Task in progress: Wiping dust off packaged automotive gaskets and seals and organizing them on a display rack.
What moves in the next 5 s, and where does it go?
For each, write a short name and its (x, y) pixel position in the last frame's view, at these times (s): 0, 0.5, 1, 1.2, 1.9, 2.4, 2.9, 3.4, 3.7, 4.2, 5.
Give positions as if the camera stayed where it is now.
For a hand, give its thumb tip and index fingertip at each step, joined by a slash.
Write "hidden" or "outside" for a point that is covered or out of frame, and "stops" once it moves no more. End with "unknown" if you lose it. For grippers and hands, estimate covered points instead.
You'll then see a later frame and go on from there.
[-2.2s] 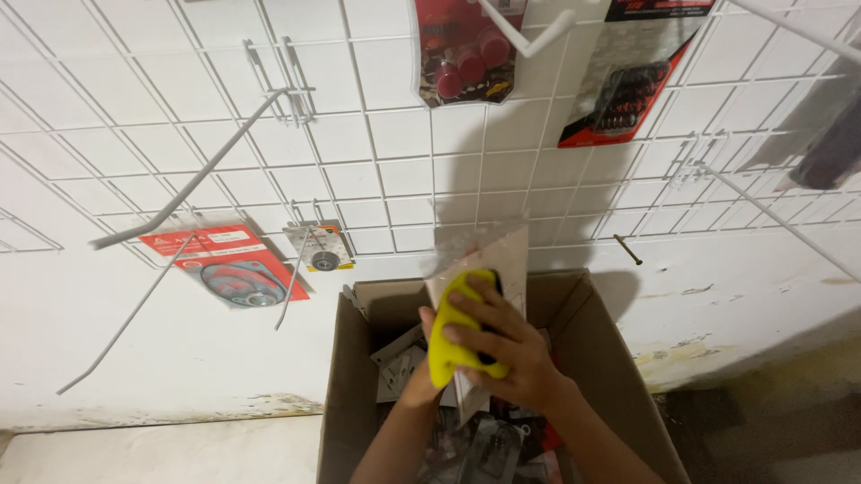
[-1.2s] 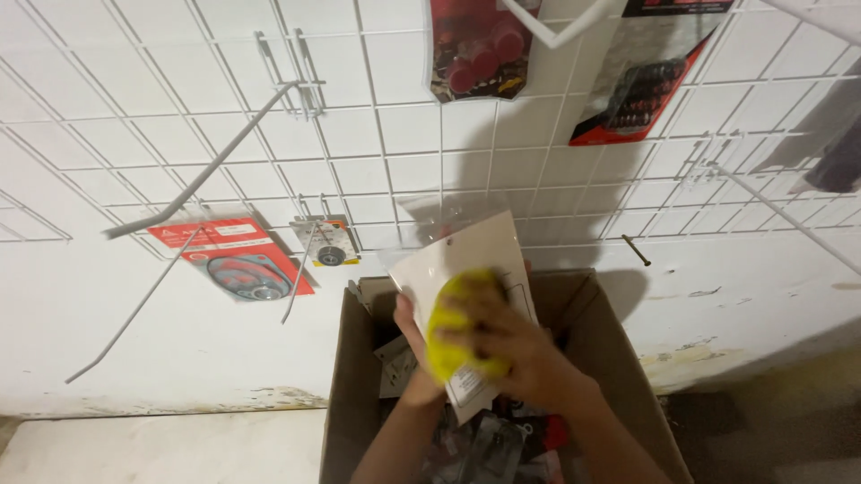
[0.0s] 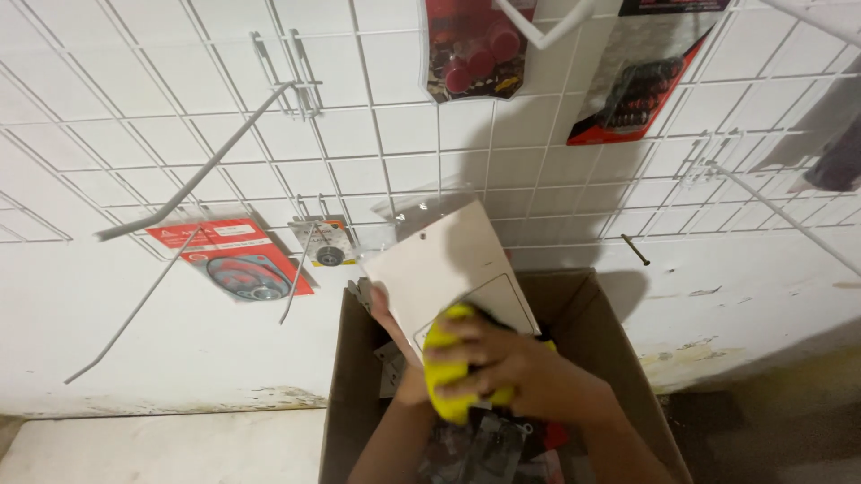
red and white ASTA gasket package: (449, 298) (443, 294) (440, 295) (461, 300) (460, 301) (492, 329) (501, 340) (506, 325) (481, 315) (452, 300) (489, 302)
yellow cloth with black trim: (463, 363) (478, 362) (504, 344) (471, 344) (498, 284) (513, 268) (506, 283) (496, 293) (494, 264) (461, 285) (582, 265)
left hand: (376, 290)/(451, 260) (376, 286)/(445, 250) (373, 287)/(436, 250) (386, 294)/(445, 257) (392, 291)/(456, 272) (419, 295)/(466, 290) (455, 307)/(491, 303) (461, 299)/(506, 302) (437, 289)/(499, 281) (441, 286)/(457, 241) (446, 267)/(472, 247)
right hand: (501, 387)/(453, 380) (521, 393)/(460, 388) (522, 391)/(474, 384) (497, 381)/(453, 374) (482, 334)/(460, 299) (488, 311)/(476, 273) (487, 305)/(490, 265) (482, 318)/(487, 270) (477, 295)/(487, 245) (443, 310)/(464, 224) (551, 271)/(603, 235)

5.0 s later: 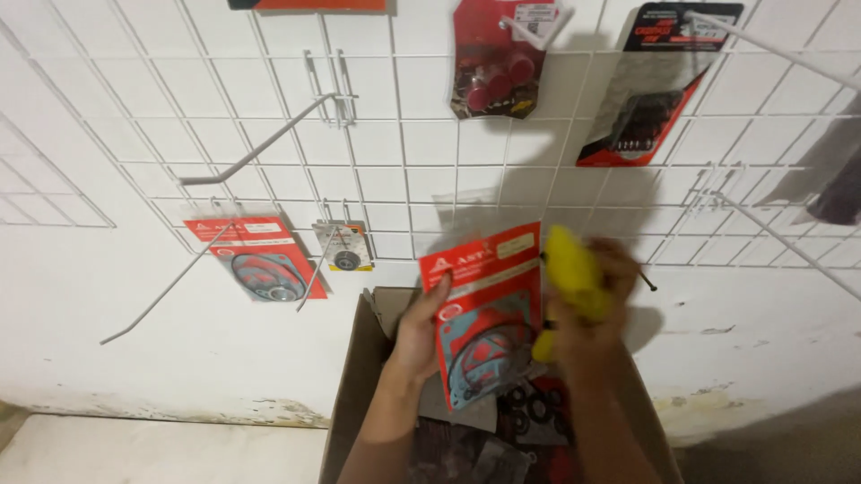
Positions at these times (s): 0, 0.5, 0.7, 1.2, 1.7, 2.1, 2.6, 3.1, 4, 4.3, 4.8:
red and white ASTA gasket package: (486, 309) (497, 325) (490, 313) (500, 328) (495, 329) (497, 331) (491, 322) (485, 310) (457, 298) (440, 287) (475, 262)
yellow cloth with black trim: (573, 278) (528, 269) (465, 303) (500, 275) (538, 263) (535, 264) (508, 277) (458, 320) (454, 368) (506, 284) (534, 268)
left hand: (447, 271)/(474, 257) (456, 262)/(496, 232) (432, 261)/(491, 241) (437, 276)/(475, 270) (432, 279)/(480, 277) (439, 282)/(485, 279) (427, 282)/(474, 272) (414, 275)/(468, 269) (379, 273)/(438, 247) (369, 273)/(425, 248) (441, 291)/(472, 266)
right hand: (545, 282)/(594, 251) (493, 295)/(516, 253) (463, 322)/(474, 278) (478, 297)/(490, 259) (508, 283)/(523, 251) (506, 284)/(522, 249) (475, 302)/(484, 265) (459, 345)/(456, 313) (478, 390)/(435, 373) (488, 320)/(482, 281) (515, 290)/(517, 254)

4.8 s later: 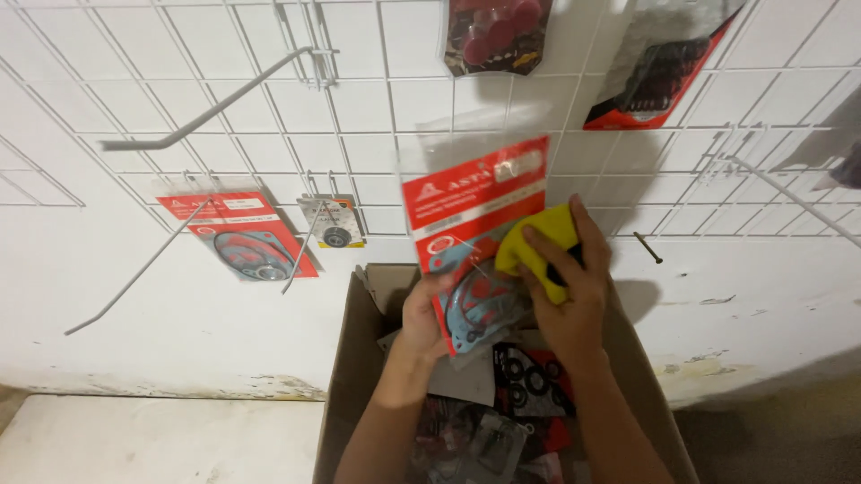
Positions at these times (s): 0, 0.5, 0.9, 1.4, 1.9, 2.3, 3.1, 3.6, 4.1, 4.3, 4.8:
red and white ASTA gasket package: (476, 242) (423, 220) (417, 217) (445, 230) (476, 231) (499, 241) (517, 254) (528, 259) (522, 266) (512, 286) (526, 297)
yellow cloth with black trim: (541, 249) (505, 277) (518, 281) (493, 291) (476, 305) (472, 303) (503, 280) (511, 274) (539, 254) (522, 268) (517, 283)
left hand: (440, 273)/(472, 246) (383, 260)/(418, 229) (374, 255)/(409, 224) (409, 262)/(450, 241) (419, 262)/(461, 256) (435, 258)/(474, 257) (436, 250)/(492, 244) (446, 259)/(503, 256) (463, 268)/(514, 266) (455, 260)/(512, 256) (460, 272)/(511, 276)
right hand: (519, 272)/(523, 234) (486, 326)/(468, 298) (509, 345)/(477, 318) (488, 343)/(464, 313) (484, 346)/(451, 309) (472, 318)/(448, 296) (489, 292)/(482, 261) (499, 287)/(489, 256) (511, 277)/(519, 238) (504, 283)/(515, 241) (494, 291)/(510, 251)

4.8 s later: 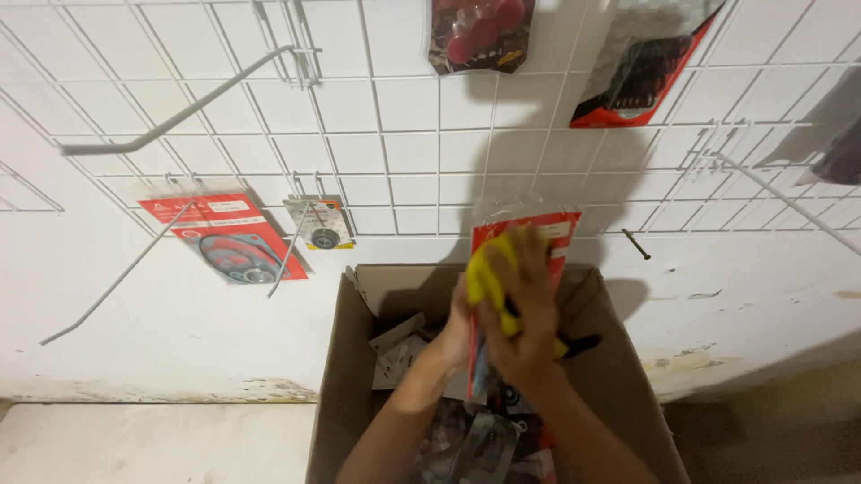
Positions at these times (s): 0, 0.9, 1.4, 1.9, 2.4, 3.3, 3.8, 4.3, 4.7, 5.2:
red and white ASTA gasket package: (514, 293) (520, 308) (458, 272) (465, 279) (478, 285) (463, 278) (491, 278) (504, 306) (508, 308) (501, 313)
yellow cloth with black trim: (503, 280) (516, 270) (555, 288) (563, 300) (566, 292) (563, 267) (484, 264) (543, 241) stops
left hand: (448, 270)/(499, 272) (483, 275)/(520, 284) (407, 277)/(417, 240) (437, 251)/(424, 238) (454, 258)/(439, 241) (458, 251)/(440, 238) (448, 253)/(479, 233) (478, 270)/(512, 258) (450, 259)/(521, 263) (455, 246)/(516, 250)
right hand: (480, 288)/(495, 248) (497, 274)/(512, 233) (519, 303)/(535, 242) (528, 313)/(531, 267) (530, 297)/(540, 252) (539, 272)/(563, 224) (484, 287)/(495, 243) (520, 268)/(537, 224) stops

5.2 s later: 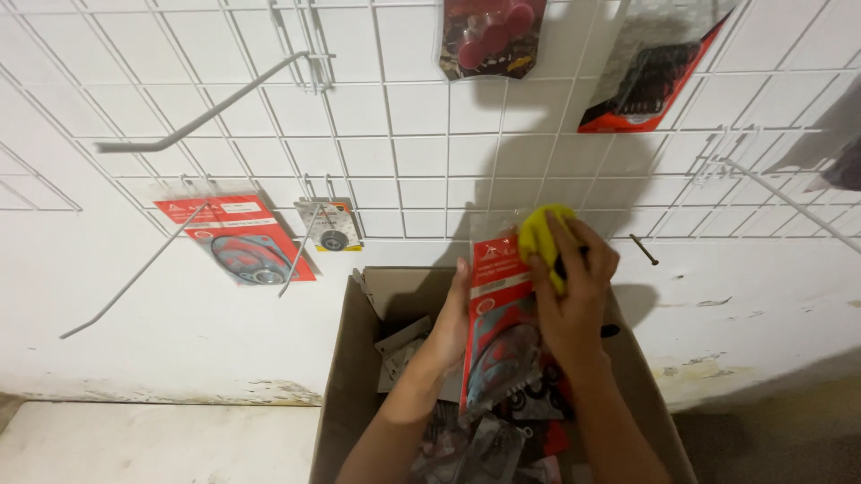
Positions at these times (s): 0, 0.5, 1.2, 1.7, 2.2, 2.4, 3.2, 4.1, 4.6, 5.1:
red and white ASTA gasket package: (504, 316) (486, 299) (467, 285) (462, 280) (472, 283) (493, 281) (491, 305) (502, 317) (506, 325) (520, 332)
yellow cloth with black trim: (546, 243) (477, 301) (503, 309) (495, 330) (495, 286) (476, 297) (579, 288) (540, 259) (542, 252) (524, 261)
left hand: (460, 250)/(519, 255) (418, 251)/(468, 243) (404, 250)/(439, 240) (385, 234)/(431, 224) (413, 255)/(455, 245) (439, 268)/(479, 259) (433, 264)/(450, 267) (469, 277)/(514, 276) (455, 277)/(510, 277) (490, 280)/(528, 292)
right hand: (522, 268)/(537, 230) (488, 338)/(455, 308) (519, 356)/(472, 330) (509, 356)/(476, 360) (491, 321)/(473, 286) (468, 315)/(467, 274) (579, 262)/(591, 221) (515, 281)/(530, 235) stops

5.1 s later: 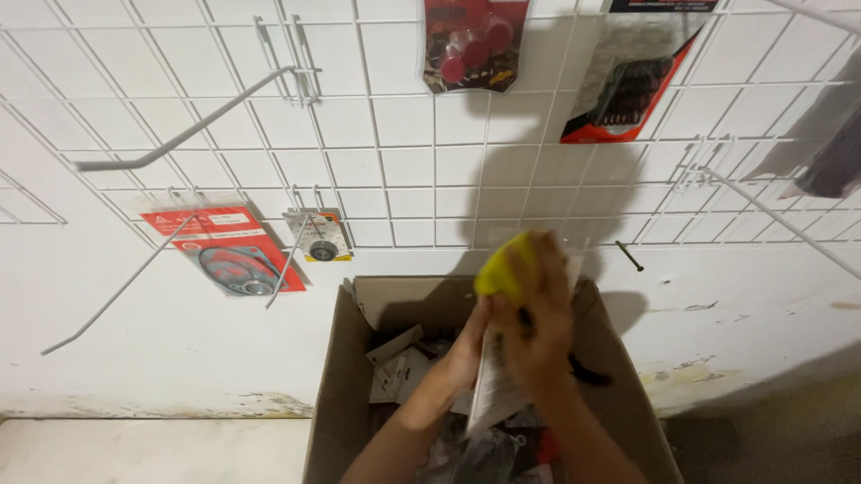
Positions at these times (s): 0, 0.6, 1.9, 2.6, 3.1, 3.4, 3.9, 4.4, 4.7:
red and white ASTA gasket package: (511, 343) (419, 280) (467, 309) (501, 328) (500, 335) (501, 335) (502, 342) (504, 355) (502, 349)
yellow cloth with black trim: (511, 273) (472, 276) (492, 278) (522, 257) (535, 260) (545, 256) (532, 272) (505, 281) (522, 272)
left hand: (480, 291)/(519, 302) (368, 288)/(392, 236) (419, 293)/(463, 288) (460, 298)/(494, 297) (489, 300)/(516, 308) (488, 309)/(513, 318) (499, 301)/(515, 284) (504, 297)/(517, 282) (511, 294)/(506, 265)
right hand: (502, 288)/(513, 250) (452, 317)/(448, 276) (458, 318)/(467, 281) (499, 279)/(513, 234) (517, 274)/(535, 230) (528, 269)/(546, 225) (520, 280)/(530, 237) (509, 289)/(513, 249) (519, 278)/(524, 236)

